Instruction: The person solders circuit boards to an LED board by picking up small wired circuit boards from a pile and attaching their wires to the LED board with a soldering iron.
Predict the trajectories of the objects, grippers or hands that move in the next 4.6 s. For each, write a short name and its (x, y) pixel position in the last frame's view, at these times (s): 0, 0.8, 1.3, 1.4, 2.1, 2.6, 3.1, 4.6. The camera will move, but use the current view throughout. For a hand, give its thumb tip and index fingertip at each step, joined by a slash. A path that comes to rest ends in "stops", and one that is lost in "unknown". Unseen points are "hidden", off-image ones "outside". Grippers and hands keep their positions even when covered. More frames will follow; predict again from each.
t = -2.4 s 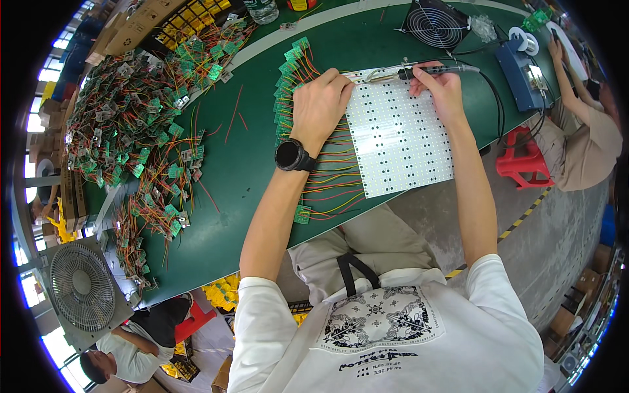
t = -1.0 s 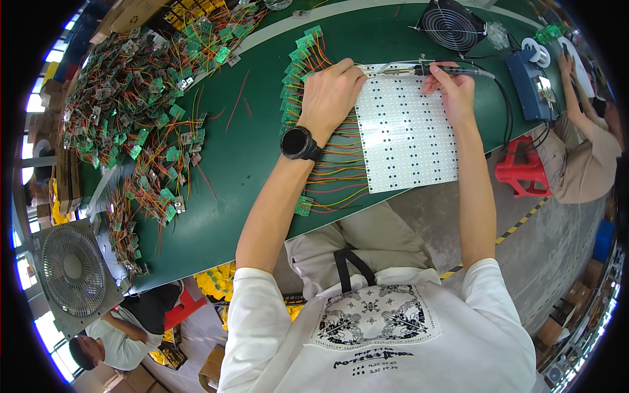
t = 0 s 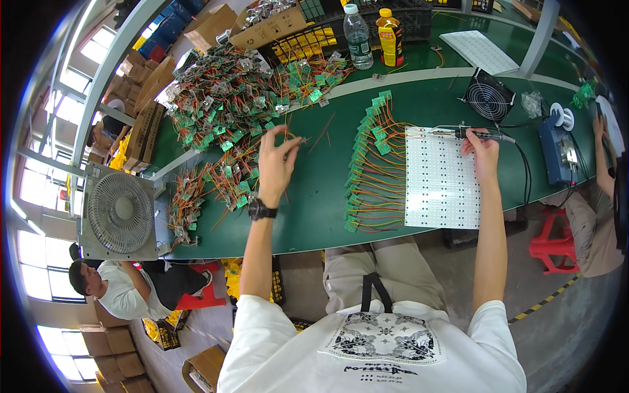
small green wired circuit board: hidden (319, 192) (396, 151) hidden hidden hidden hidden hidden
left hand: (293, 147)/(295, 137) (319, 181)/(316, 174) (399, 127)/(403, 124) (407, 123)/(411, 125) (414, 146)/(413, 143) stops

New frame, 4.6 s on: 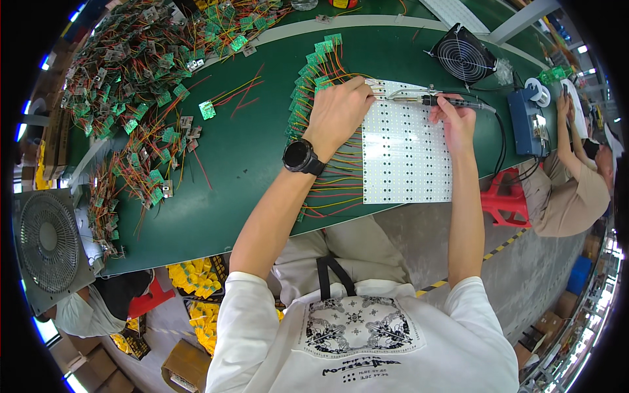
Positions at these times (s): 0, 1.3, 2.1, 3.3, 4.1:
left hand: (373, 99)/(366, 97) (373, 98)/(366, 97) (373, 99)/(369, 97) (207, 117)/(204, 110) (369, 99)/(371, 99)

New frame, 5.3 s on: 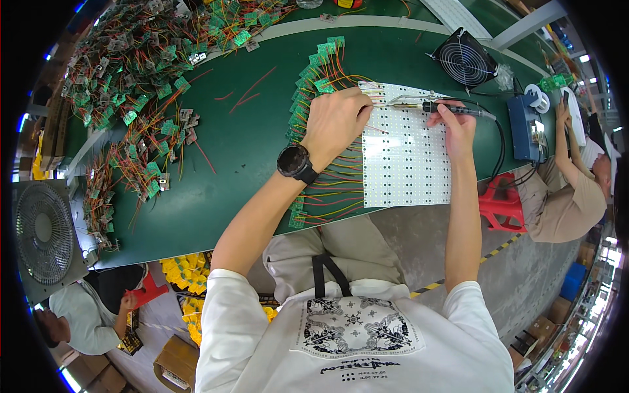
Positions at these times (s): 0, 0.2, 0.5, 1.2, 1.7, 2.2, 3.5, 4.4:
soldering iron: (444, 108) (443, 108) (444, 108) (447, 106) (458, 102) (474, 98) (447, 117) (449, 113)
left hand: (369, 108)/(366, 106) (369, 109)/(366, 106) (369, 109)/(365, 106) (368, 108)/(366, 107) (383, 116)/(373, 117) (376, 115)/(373, 113) (375, 109)/(370, 108) (375, 108)/(370, 106)
right hand: (440, 107)/(438, 101) (440, 107)/(437, 101) (439, 107)/(436, 102) (442, 106)/(439, 100) (461, 101)/(457, 97) (471, 97)/(467, 91) (442, 116)/(440, 109) (447, 111)/(444, 105)

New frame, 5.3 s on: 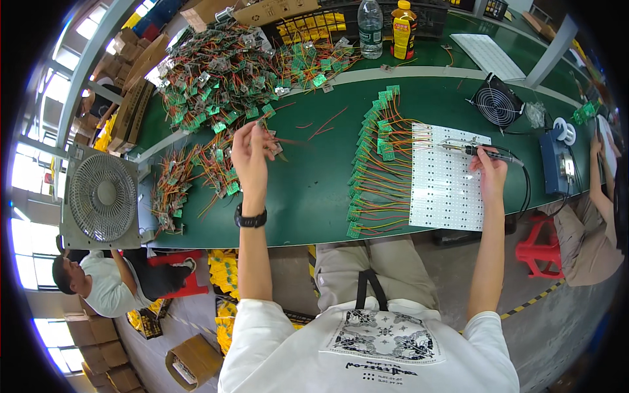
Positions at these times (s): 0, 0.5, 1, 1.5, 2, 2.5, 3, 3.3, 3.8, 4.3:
left hand: (258, 128)/(261, 124) (290, 184)/(287, 184) (271, 170)/(271, 165) (308, 181)/(312, 172) (426, 148)/(431, 146) (420, 155)/(418, 154) stops

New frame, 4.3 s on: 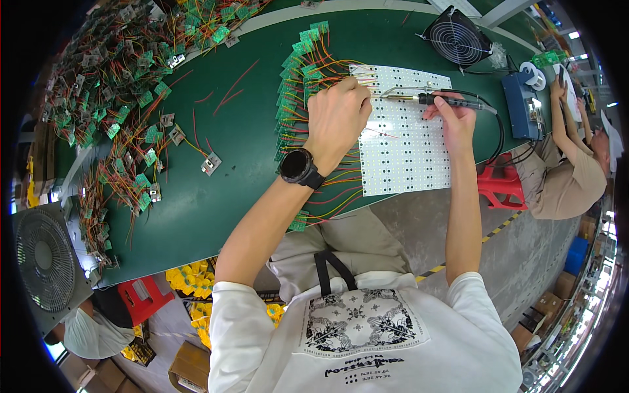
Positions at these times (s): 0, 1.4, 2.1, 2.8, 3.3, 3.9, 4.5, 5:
left hand: (365, 101)/(364, 98) (380, 144)/(371, 133) (382, 114)/(381, 104) (362, 83)/(359, 87) (372, 111)/(370, 108) (367, 107)/(363, 106) stops

